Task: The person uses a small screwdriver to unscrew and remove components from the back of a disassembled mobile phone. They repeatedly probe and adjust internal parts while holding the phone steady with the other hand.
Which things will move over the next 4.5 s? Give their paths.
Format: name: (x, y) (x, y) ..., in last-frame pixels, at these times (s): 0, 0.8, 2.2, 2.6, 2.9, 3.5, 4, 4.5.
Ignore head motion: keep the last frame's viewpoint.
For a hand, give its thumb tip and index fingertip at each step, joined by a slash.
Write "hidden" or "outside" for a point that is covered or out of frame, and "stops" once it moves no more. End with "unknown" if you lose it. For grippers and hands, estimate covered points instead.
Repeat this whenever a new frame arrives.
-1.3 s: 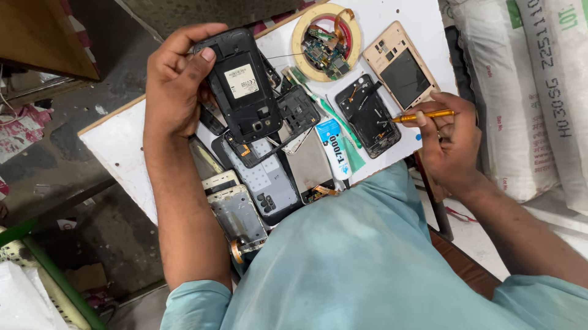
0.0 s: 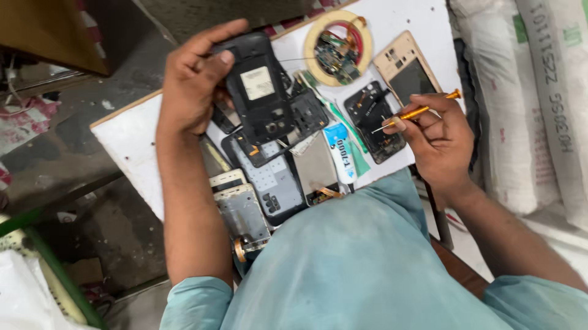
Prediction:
black phone with open back and white label: (256, 87) (270, 117) (268, 123) (264, 126) (256, 125) (256, 125) (253, 124) (251, 121)
small orange screwdriver: (418, 112) (334, 58) (331, 64) (328, 67) (323, 67) stops
left hand: (234, 57)/(239, 27) (261, 92)/(281, 63) (267, 99)/(287, 80) (270, 101)/(282, 82) (274, 105)/(283, 80) (274, 105)/(283, 83) (273, 100)/(279, 86) (271, 95)/(277, 84)
right hand: (402, 123)/(414, 100) (320, 65)/(338, 42) (319, 71)/(334, 55) (315, 73)/(331, 56) (310, 74)/(327, 58) stops

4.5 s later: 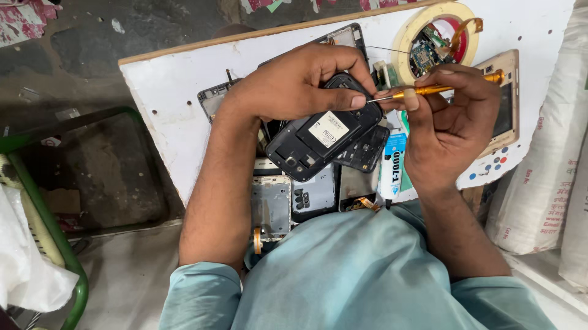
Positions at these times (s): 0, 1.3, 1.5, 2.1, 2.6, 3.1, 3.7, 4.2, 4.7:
small orange screwdriver: (435, 89) (435, 86) (434, 86) (432, 85) (433, 85) (433, 85) (436, 86) (457, 94) (446, 102)
left hand: (363, 108)/(371, 95) (362, 100)/(368, 93) (363, 97)/(369, 92) (362, 93)/(369, 91) (361, 94)/(368, 92) (365, 101)/(364, 91) (365, 100)/(364, 89) (364, 100)/(360, 86) (362, 93)/(359, 81)
right hand: (412, 93)/(442, 81) (414, 90)/(443, 79) (411, 90)/(441, 79) (410, 89)/(441, 77) (410, 89)/(440, 76) (408, 91)/(438, 78) (412, 92)/(443, 77) (439, 94)/(462, 81) (437, 100)/(452, 84)

